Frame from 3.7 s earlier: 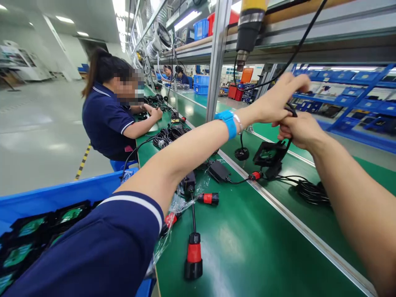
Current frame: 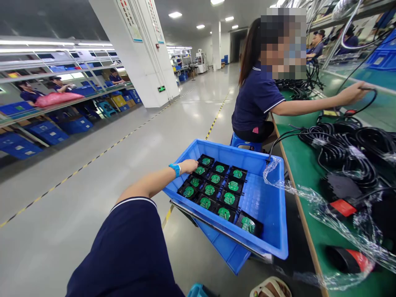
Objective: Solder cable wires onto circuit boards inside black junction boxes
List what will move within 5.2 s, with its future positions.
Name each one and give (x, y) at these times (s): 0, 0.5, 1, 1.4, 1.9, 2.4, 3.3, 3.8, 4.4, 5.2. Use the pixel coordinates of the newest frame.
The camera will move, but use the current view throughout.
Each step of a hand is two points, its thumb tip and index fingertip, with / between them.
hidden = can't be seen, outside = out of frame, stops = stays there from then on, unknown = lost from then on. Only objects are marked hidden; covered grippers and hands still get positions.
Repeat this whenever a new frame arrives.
left hand: (199, 171)/(198, 169) (205, 165)/(204, 161) (371, 296)/(376, 291) unknown

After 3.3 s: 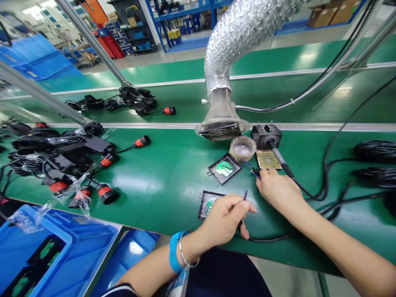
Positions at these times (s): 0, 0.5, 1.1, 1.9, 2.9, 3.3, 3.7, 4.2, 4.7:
soldering iron: (280, 159) (280, 159) (280, 159) (280, 159) (283, 153) (269, 174) (251, 198) (250, 198) (245, 201)
black cable with stripped wire ends: (251, 238) (250, 216) (246, 216) (232, 210) (239, 221) (241, 222) (228, 212) stops
black cable with blue wire end: (259, 175) (253, 176) (241, 182) (245, 191) (241, 188) stops
left hand: (249, 203)/(253, 215) (238, 185)/(236, 193) (235, 186)/(231, 200) (218, 180)/(218, 182) stops
right hand: (258, 178)/(263, 177) (250, 176)/(255, 175) (238, 180)/(234, 176) (249, 193)/(252, 190) (268, 142)/(274, 138) unknown

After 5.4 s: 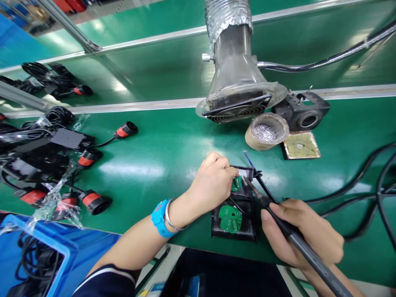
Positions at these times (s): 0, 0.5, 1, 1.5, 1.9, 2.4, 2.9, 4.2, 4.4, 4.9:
soldering iron: (292, 235) (287, 235) (290, 242) (297, 229) (294, 231) (290, 231) (300, 233) (272, 214) stops
left hand: (231, 174)/(236, 178) (233, 175)/(235, 180) (234, 175)/(235, 180) (234, 175)/(233, 181) (233, 176)/(233, 180) (235, 175)/(234, 181) (234, 175)/(233, 181) (223, 174)/(228, 169) (233, 178)/(239, 178) (232, 179)/(237, 179)
right hand: (267, 209)/(272, 209) (262, 210)/(266, 208) (260, 212)/(268, 214) (270, 206)/(280, 202) (271, 205)/(276, 204) (263, 205)/(268, 204) (273, 212)/(281, 204) (254, 197)/(254, 192) stops

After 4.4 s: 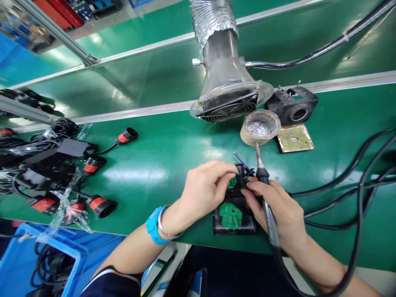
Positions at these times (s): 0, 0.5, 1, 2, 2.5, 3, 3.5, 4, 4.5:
soldering iron: (268, 208) (267, 207) (269, 204) (275, 204) (293, 217) (291, 215) (275, 228) (291, 236) (315, 227)
left hand: (229, 174)/(235, 173) (229, 175)/(234, 175) (223, 175)/(232, 177) (226, 176)/(236, 177) (226, 176)/(233, 178) (227, 176)/(234, 180) (227, 177)/(233, 180) (226, 176)/(234, 179) (220, 175)/(234, 174)
right hand: (249, 192)/(248, 185) (250, 192)/(247, 185) (248, 192)/(249, 182) (258, 194)/(257, 182) (271, 206)/(265, 193) (269, 204)/(259, 191) (262, 211)/(252, 202) (275, 218)/(267, 208) (286, 211)/(286, 197)

